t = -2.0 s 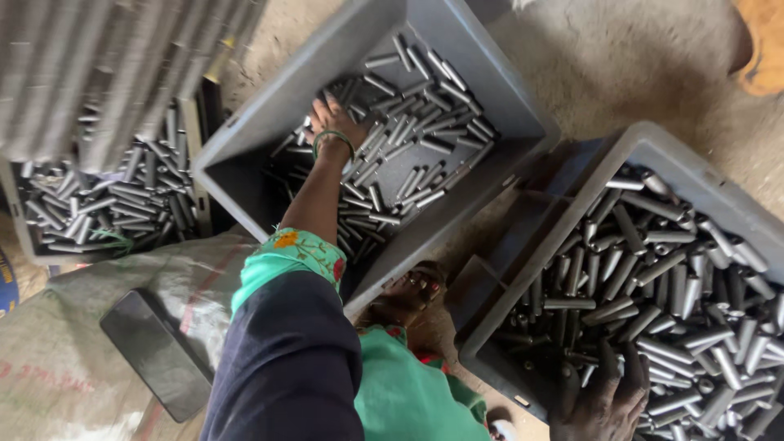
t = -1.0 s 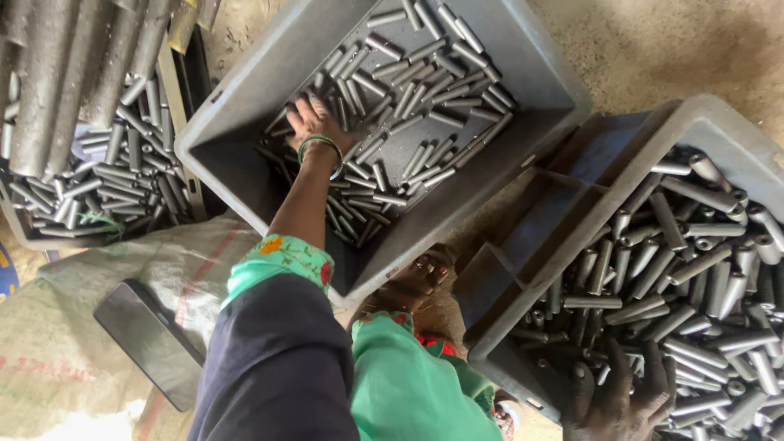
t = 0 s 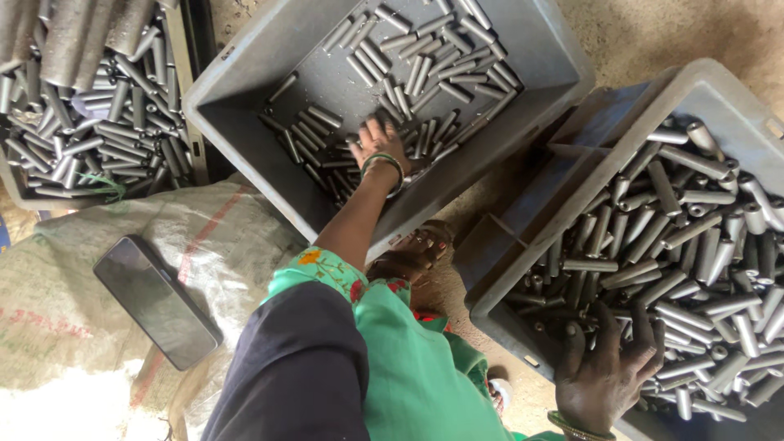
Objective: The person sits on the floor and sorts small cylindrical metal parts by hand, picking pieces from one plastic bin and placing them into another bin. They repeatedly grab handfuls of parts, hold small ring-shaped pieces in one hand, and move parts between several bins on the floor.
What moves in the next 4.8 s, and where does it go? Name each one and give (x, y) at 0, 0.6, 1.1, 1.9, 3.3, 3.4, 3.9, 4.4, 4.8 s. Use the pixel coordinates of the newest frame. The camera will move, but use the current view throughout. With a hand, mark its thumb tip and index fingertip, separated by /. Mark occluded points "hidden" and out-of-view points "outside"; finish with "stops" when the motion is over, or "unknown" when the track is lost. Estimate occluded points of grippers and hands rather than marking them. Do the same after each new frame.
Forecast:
handful of hollow metal cylinders: hidden hidden hidden (396, 136) outside outside outside outside outside
left hand: (412, 167)/(384, 118) (401, 170)/(385, 118) (399, 144)/(388, 108) (396, 137)/(394, 120) outside outside outside/(713, 432) outside/(711, 391) outside/(700, 384)
right hand: (572, 329)/(597, 309) (574, 327)/(594, 308) (576, 324)/(597, 306) (576, 323)/(597, 304) outside outside outside outside outside

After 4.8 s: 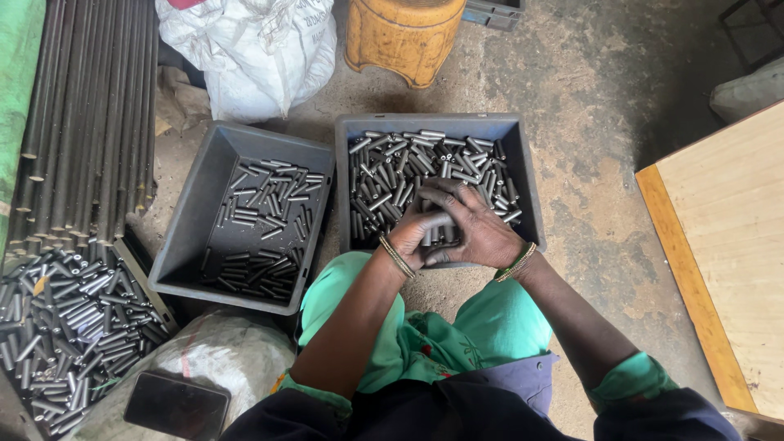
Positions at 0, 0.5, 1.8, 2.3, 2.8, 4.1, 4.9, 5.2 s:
handful of hollow metal cylinders: (439, 232) (443, 217) (441, 215) (442, 217) (441, 221) (443, 227) outside outside
left hand: (448, 219)/(442, 192) (459, 218)/(448, 191) (380, 176)/(422, 173) (401, 170)/(437, 152) (395, 170)/(442, 158) (393, 171)/(443, 157) (343, 165)/(380, 158) (333, 161)/(359, 159)
right hand: (430, 259)/(424, 193) (461, 210)/(459, 186) (410, 216)/(455, 190) (405, 223)/(471, 186) (409, 224)/(471, 194) (417, 225)/(456, 208) outside outside

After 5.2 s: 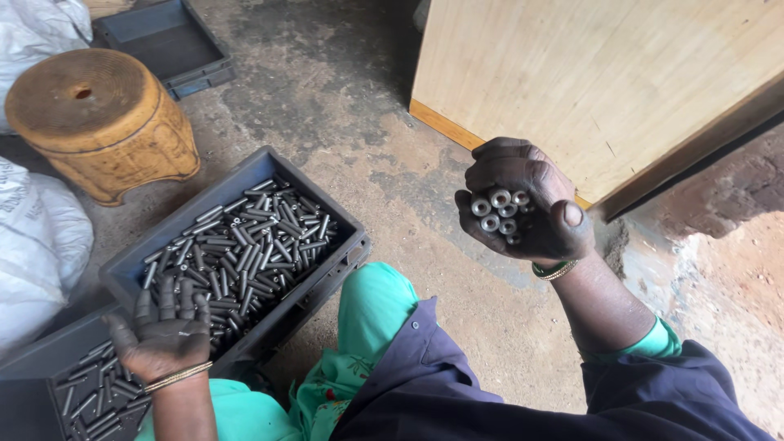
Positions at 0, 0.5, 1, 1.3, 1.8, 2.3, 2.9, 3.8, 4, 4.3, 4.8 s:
handful of hollow metal cylinders: (501, 213) (523, 184) (539, 186) (532, 204) (534, 209) (533, 188) (400, 240) (352, 276) (327, 298) (245, 266) hidden
left hand: (103, 316)/(146, 287) (107, 315)/(147, 292) (104, 319)/(145, 292) (103, 321)/(146, 292) (97, 324)/(141, 295) (98, 323)/(141, 296) (96, 325)/(139, 299) (64, 344)/(108, 307) (56, 354)/(100, 316) (52, 356)/(94, 324) (64, 332)/(90, 308)
right hand: (561, 211)/(485, 168) (537, 190)/(571, 89) (486, 160)/(607, 172) (491, 203)/(520, 158) (596, 224)/(524, 179) (528, 176)/(550, 140) (392, 201)/(390, 199) (338, 251)/(337, 243) (308, 274)/(308, 276) (215, 257)/(219, 256) (241, 277)/(241, 245)

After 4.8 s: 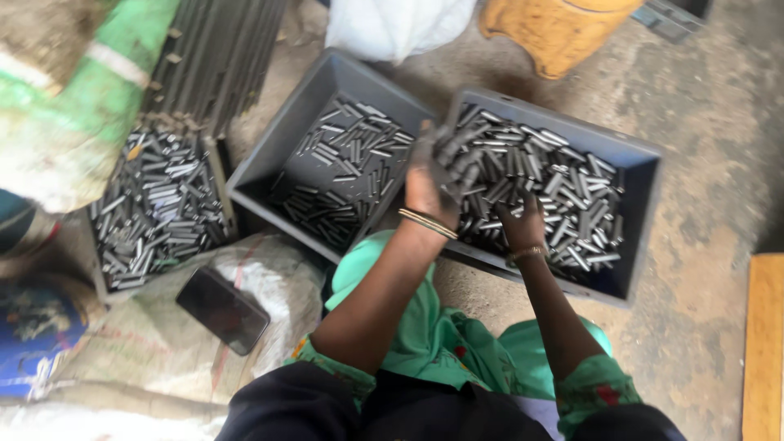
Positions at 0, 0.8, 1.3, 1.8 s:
left hand: (432, 128)/(445, 122) (335, 242)/(335, 196) (349, 252)/(343, 211) (347, 236)/(351, 210)
right hand: (494, 202)/(521, 183) (495, 232)/(511, 213) (495, 238)/(506, 217) (497, 240)/(509, 226)

